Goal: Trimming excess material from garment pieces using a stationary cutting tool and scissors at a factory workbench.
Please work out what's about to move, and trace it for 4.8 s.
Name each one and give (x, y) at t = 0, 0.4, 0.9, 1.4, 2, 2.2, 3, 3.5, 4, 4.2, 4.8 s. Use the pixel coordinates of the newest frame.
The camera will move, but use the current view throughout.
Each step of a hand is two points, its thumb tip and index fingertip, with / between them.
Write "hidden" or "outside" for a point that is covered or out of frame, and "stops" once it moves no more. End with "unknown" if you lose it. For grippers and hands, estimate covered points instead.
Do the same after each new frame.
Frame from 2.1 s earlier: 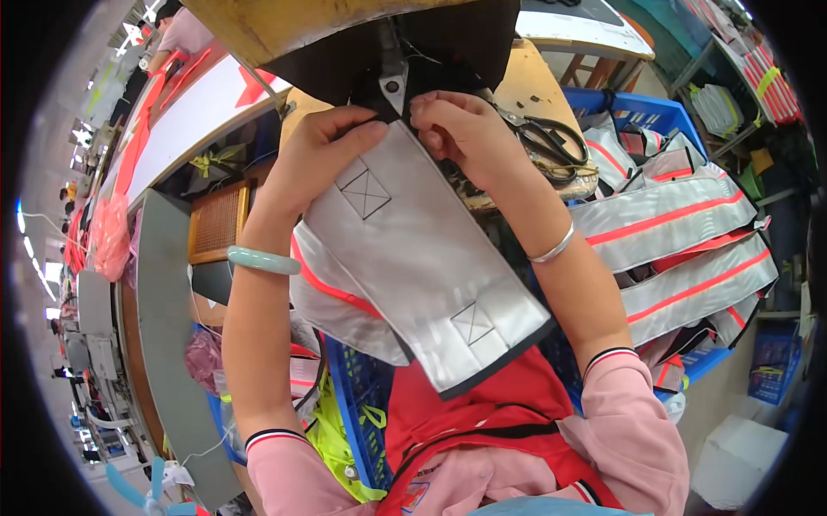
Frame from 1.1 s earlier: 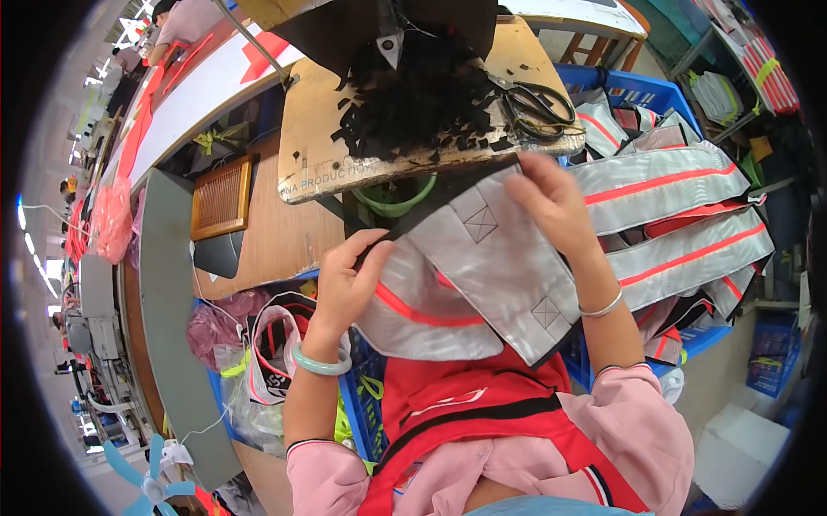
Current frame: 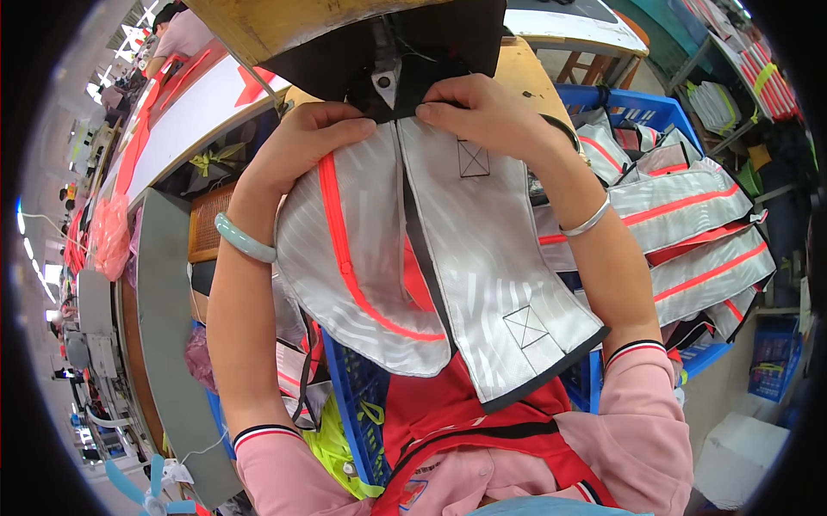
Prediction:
silver garment piece with orange stripe: (439, 252) (474, 246) (521, 357) (468, 304) (425, 230) (418, 218) (420, 221) (415, 274) (407, 243) (405, 236) (402, 230)
left hand: (372, 125)/(369, 128) (351, 117)/(354, 118) (474, 250)/(466, 247) (392, 266)/(390, 251) (348, 153)/(354, 165) (336, 145)/(344, 155) (317, 146)/(325, 145) (360, 185)/(362, 173) (353, 144)/(357, 144) (343, 135)/(350, 134) (334, 129)/(347, 129)
right hand: (427, 116)/(431, 117) (453, 100)/(451, 104) (424, 294)/(412, 273) (478, 227)/(476, 209) (423, 128)/(428, 130) (414, 117)/(417, 117) (446, 106)/(449, 108) (429, 158)/(426, 159) (413, 116)/(417, 123) (408, 109)/(406, 115) (419, 90)/(411, 98)

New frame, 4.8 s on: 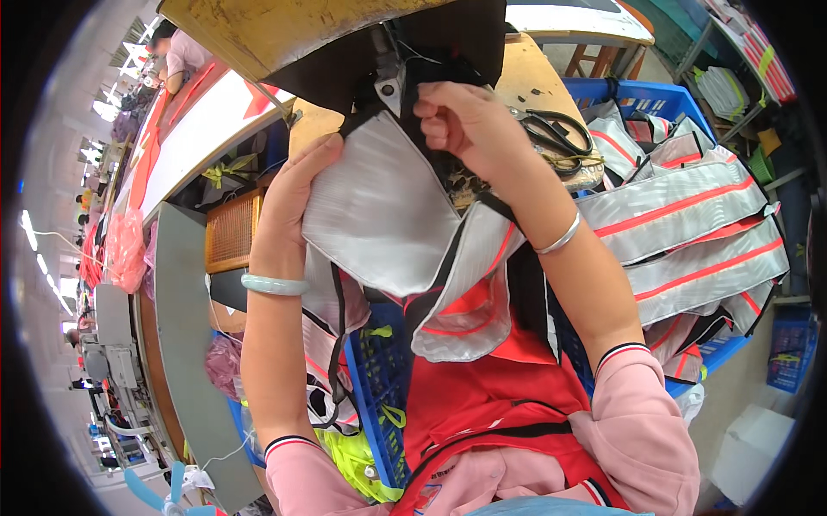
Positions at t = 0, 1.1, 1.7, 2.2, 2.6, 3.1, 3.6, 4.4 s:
silver garment piece with orange stripe: (413, 239) (524, 397) (511, 435) (480, 437) (510, 391) (499, 424) (480, 238) (465, 198)
silver garment piece with orange stripe: (326, 355) (326, 355) (423, 441) outside (404, 486) (392, 394) (380, 285) (363, 263)
left hand: (339, 141)/(353, 140) (475, 356)/(493, 319) (477, 398)/(485, 370) (458, 480)/(485, 453) (554, 408)/(557, 380) (404, 293)/(404, 285) (386, 157)/(385, 157) (342, 125)/(350, 125)
right hand: (421, 97)/(415, 105) (536, 241)/(530, 196) (511, 382)/(514, 357) (527, 465)/(528, 451) (595, 402)/(602, 383) (496, 269)/(493, 251) (459, 141)/(461, 139) (446, 105)/(451, 106)

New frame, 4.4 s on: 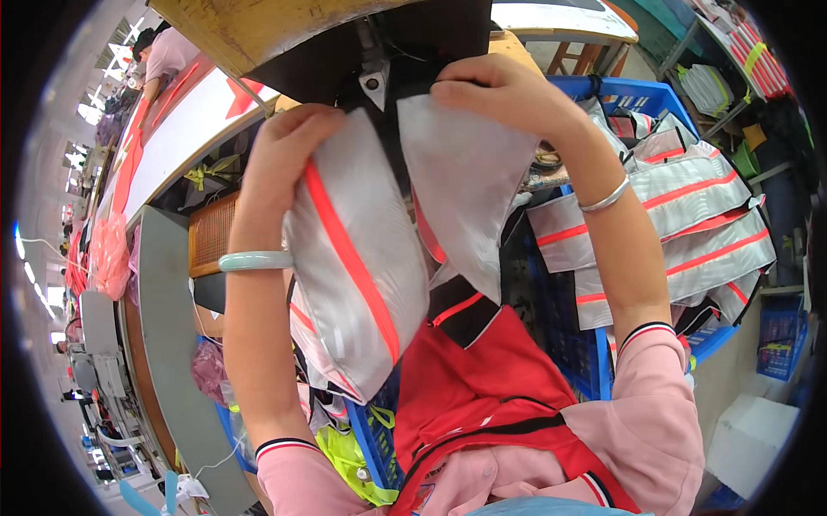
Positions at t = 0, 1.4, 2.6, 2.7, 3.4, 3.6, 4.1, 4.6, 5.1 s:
silver garment piece with orange stripe: (465, 187) (717, 266) (707, 287) stops
silver garment piece with orange stripe: (355, 258) (423, 382) (476, 412) (467, 415) (489, 431) (499, 407) (432, 266) (416, 239) (400, 293)
left hand: (337, 119)/(343, 119) (418, 326)/(418, 322) (439, 392)/(440, 373) (428, 370)/(433, 354) (430, 380)/(429, 368) (430, 292)/(435, 267) (383, 153)/(378, 149) (367, 127)/(362, 124) (395, 182)/(387, 173)
right hand: (441, 99)/(445, 101) (639, 282)/(653, 259) (528, 361)/(516, 345) (529, 338)/(527, 303) (489, 377)/(484, 364) (514, 274)/(510, 253) (435, 137)/(433, 137) (414, 107)/(411, 108) (438, 250)/(424, 232)

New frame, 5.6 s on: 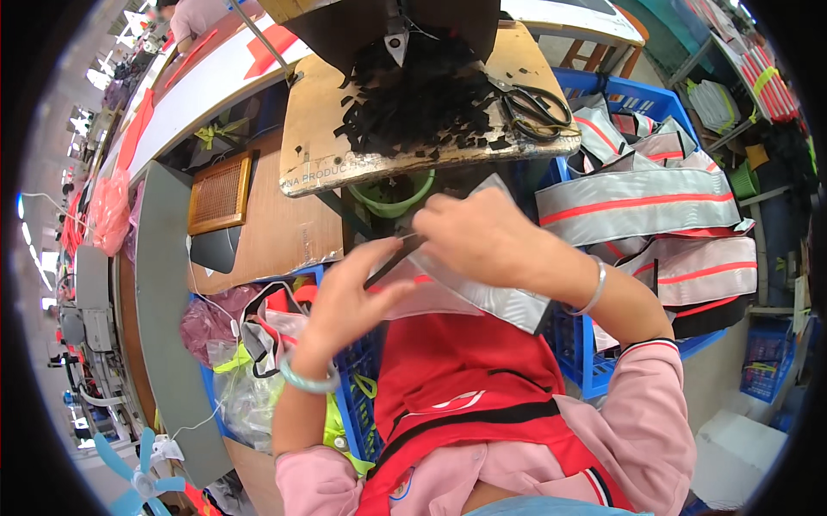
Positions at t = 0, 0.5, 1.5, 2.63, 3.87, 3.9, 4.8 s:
silver garment piece with orange stripe: (459, 284) (437, 259) (415, 182) (438, 224) (404, 229) (399, 236) (401, 205)
left hand: (403, 265)/(400, 236) (363, 178)/(347, 176) (342, 78)/(343, 89) (364, 161)/(361, 163) (349, 150)/(351, 140) (355, 152)/(356, 141) (362, 102)/(363, 102)
right hand: (439, 246)/(435, 233) (467, 143)/(475, 132) (421, 65)/(433, 66) (463, 127)/(474, 123) (463, 149)/(456, 151) (459, 136)/(450, 138) (406, 75)/(407, 80)

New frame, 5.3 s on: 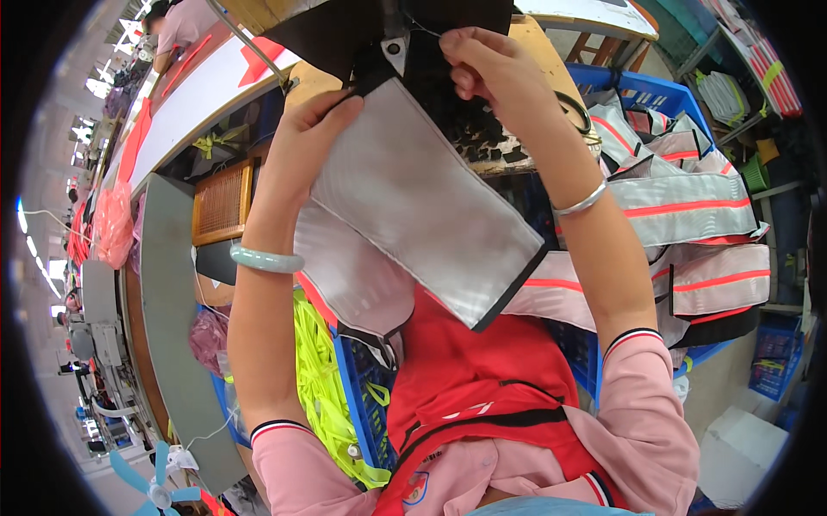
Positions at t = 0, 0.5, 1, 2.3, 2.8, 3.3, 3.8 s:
silver garment piece with orange stripe: (413, 206) (428, 231) (425, 210) outside (541, 422) (543, 450) (558, 420)
silver garment piece with orange stripe: (368, 316) (368, 316) (368, 316) (401, 485) (423, 438) (417, 475) (427, 384)
left hand: (357, 107)/(360, 101) (367, 133)/(365, 125) (353, 112)/(356, 110) (457, 414)/(458, 400) (485, 404)/(479, 392) (510, 459)/(523, 440) (403, 267)/(385, 279)
right hand: (447, 47)/(437, 56) (429, 93)/(428, 101) (444, 59)/(439, 67) (519, 449)/(504, 464) (513, 433)/(519, 422) (554, 486)/(557, 486) (501, 266)/(500, 236)

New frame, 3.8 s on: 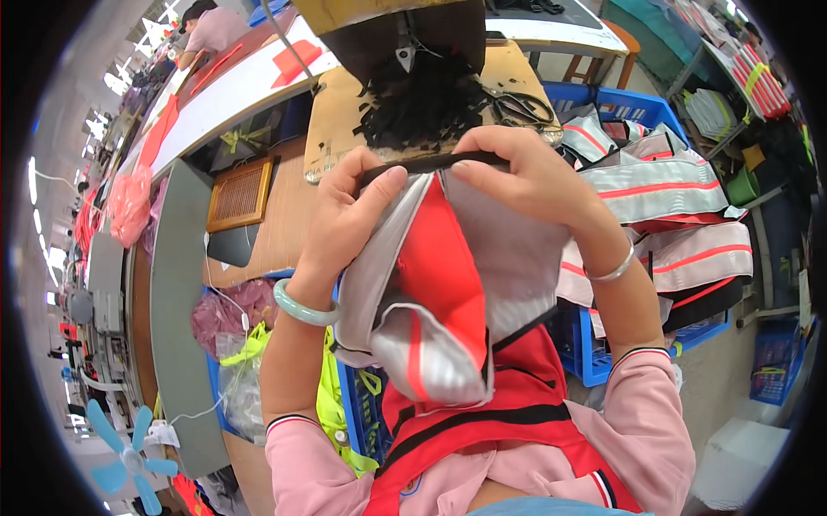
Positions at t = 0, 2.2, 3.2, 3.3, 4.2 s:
silver garment piece with orange stripe: (510, 252) hidden (655, 184) stops
silver garment piece with orange stripe: (413, 297) (434, 229) (444, 240) (437, 220) (413, 174)
left hand: (400, 173)/(387, 187) (406, 220)/(402, 216) (450, 179)/(457, 162) (439, 169)/(443, 151) (397, 93)/(393, 96)

